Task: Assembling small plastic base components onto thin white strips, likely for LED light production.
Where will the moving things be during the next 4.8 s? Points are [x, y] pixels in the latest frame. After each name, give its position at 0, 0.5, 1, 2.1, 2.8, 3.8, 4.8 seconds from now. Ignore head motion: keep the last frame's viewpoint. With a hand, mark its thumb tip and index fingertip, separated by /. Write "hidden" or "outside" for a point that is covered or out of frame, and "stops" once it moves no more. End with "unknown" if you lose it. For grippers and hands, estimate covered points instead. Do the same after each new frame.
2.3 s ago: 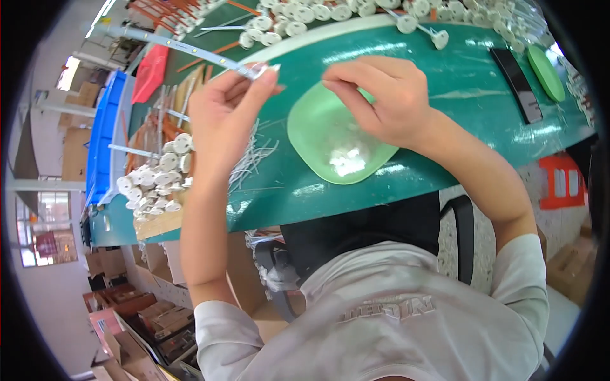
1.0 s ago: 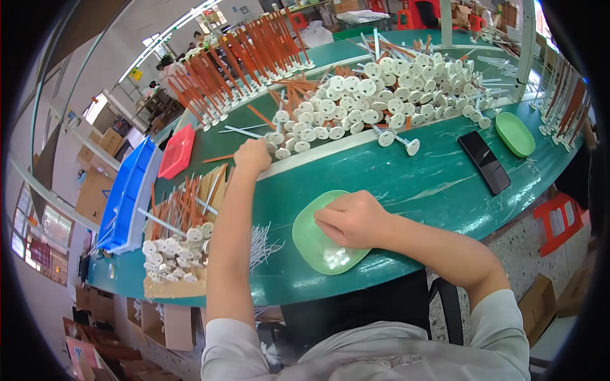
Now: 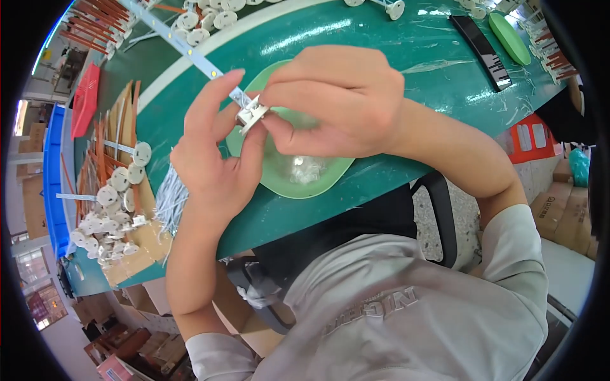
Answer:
LED strip with round white base: [202, 64] [212, 70] [255, 76] [218, 74] [209, 75] [197, 70] [176, 78]
left hand: [260, 120]/[229, 80] [262, 113]/[254, 80] [278, 132]/[261, 82] [267, 106]/[264, 88] [264, 111]/[248, 86] [250, 110]/[225, 82] [237, 116]/[201, 58]
right hand: [278, 111]/[265, 95] [272, 107]/[264, 97] [297, 127]/[289, 110] [302, 133]/[297, 127] [289, 112]/[284, 107] [272, 109]/[269, 101] [278, 78]/[278, 72]

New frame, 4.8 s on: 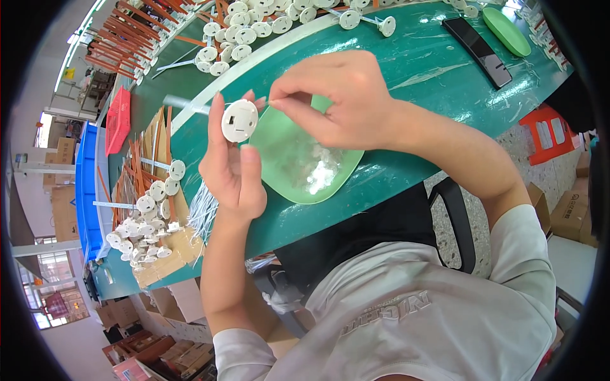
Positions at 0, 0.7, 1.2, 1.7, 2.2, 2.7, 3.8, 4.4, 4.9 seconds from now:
LED strip with round white base: [203, 110] [206, 136] [208, 128] [145, 116] [117, 187] hidden hidden hidden hidden
LED strip with round white base: hidden hidden hidden [169, 66] [169, 66] [169, 66] [197, 79] [176, 101] [187, 97]
left hand: [253, 137]/[221, 93] [266, 134]/[244, 101] [263, 126]/[241, 93] [207, 122]/[194, 102] [131, 203]/[132, 202] [172, 105]/[165, 96] [210, 102]/[217, 91] [197, 121]/[218, 112] [196, 118]/[216, 99]
right hand: [283, 106]/[282, 101] [278, 121]/[275, 118] [274, 116]/[274, 111] [284, 109]/[276, 108] [290, 130]/[280, 132] [304, 143]/[288, 144] stops

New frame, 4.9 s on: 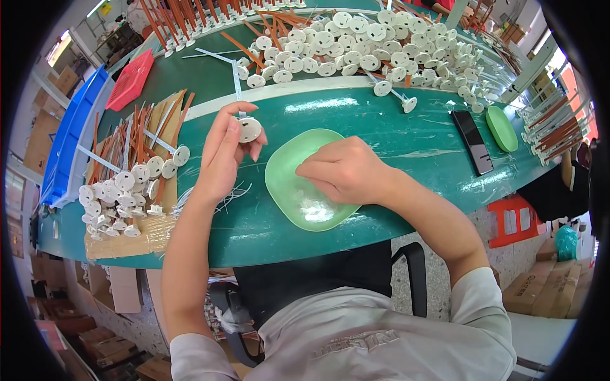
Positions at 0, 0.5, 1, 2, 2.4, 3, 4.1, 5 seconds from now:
LED strip with round white base: [238, 93] [232, 92] [234, 86] [240, 88] [272, 86] [258, 92] [263, 112] [269, 115]
left hand: [235, 116]/[256, 108] [232, 117]/[244, 110] [229, 120]/[235, 111] [260, 136]/[262, 115] [291, 167]/[288, 109] [295, 162]/[289, 110] [296, 157]/[302, 135] [295, 157]/[298, 143]
right hand: [315, 176]/[304, 174] [318, 178]/[304, 174] [315, 177]/[304, 174] [314, 177]/[304, 172] [306, 165]/[308, 150] [310, 160]/[306, 149] [321, 156]/[320, 147] [314, 154]/[311, 147]

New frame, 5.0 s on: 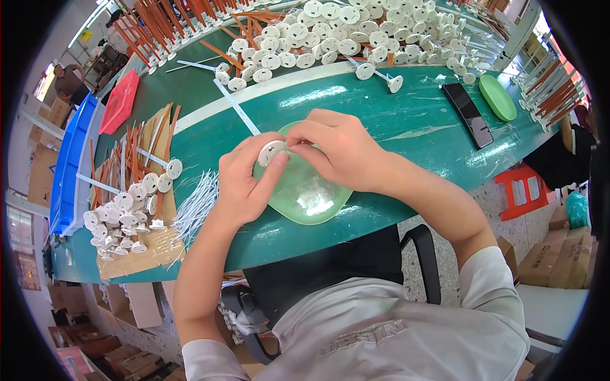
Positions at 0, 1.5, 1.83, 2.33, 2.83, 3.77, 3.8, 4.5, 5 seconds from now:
LED strip with round white base: [245, 117] [218, 148] [215, 154] [203, 140] [85, 173] hidden hidden hidden hidden
LED strip with round white base: hidden hidden hidden hidden hidden [214, 49] [212, 49] [228, 77] [260, 83]
left hand: [280, 154]/[282, 140] [275, 155]/[266, 116] [274, 158]/[267, 121] [270, 143]/[265, 107] [98, 179]/[103, 172] [233, 67]/[224, 61] [233, 67]/[225, 61] [245, 82]/[238, 80] [282, 148]/[274, 134]
right hand: [298, 149]/[293, 143] [294, 154]/[291, 144] [291, 159]/[287, 150] [287, 144]/[281, 135] [293, 149]/[293, 144] [298, 156]/[308, 156] [296, 157]/[307, 157] [297, 134]/[304, 123] [299, 134]/[293, 117]

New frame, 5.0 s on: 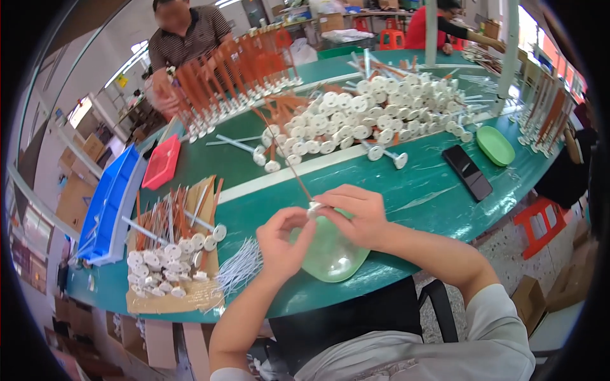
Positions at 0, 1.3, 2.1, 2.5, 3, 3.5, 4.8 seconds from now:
LED strip with round white base: [294, 171] [259, 163] [276, 186] [279, 189] [285, 185] [328, 175] [270, 179]
left hand: [311, 222]/[304, 211] [299, 209]/[291, 181] [305, 217]/[303, 199] [304, 218]/[306, 199] [322, 226]/[304, 205] [322, 232]/[312, 213] [311, 210]/[299, 203]
right hand: [324, 211]/[319, 199] [327, 208]/[321, 204] [322, 215]/[324, 207] [324, 214]/[322, 208] [322, 222]/[321, 213] [324, 226]/[322, 220] [335, 220]/[334, 214]

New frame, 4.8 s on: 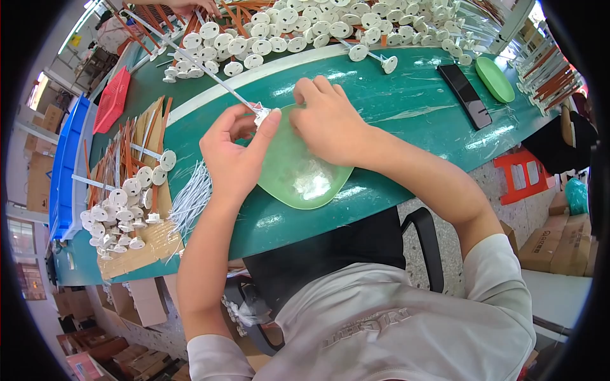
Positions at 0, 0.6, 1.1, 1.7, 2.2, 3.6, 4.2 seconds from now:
LED strip with round white base: [219, 82] [227, 75] [231, 80] [217, 80] [214, 77] [239, 78] [219, 84]
left hand: [275, 117]/[260, 110] [287, 125]/[272, 114] [285, 130]/[273, 117] [281, 137]/[268, 120] [245, 114]/[257, 99] [264, 138]/[276, 110] [267, 136]/[263, 102]
right hand: [308, 130]/[305, 123] [304, 138]/[302, 133] [306, 151]/[305, 148] [305, 167]/[295, 163] [288, 106]/[285, 101] [291, 113]/[287, 104] [295, 109]/[295, 102]

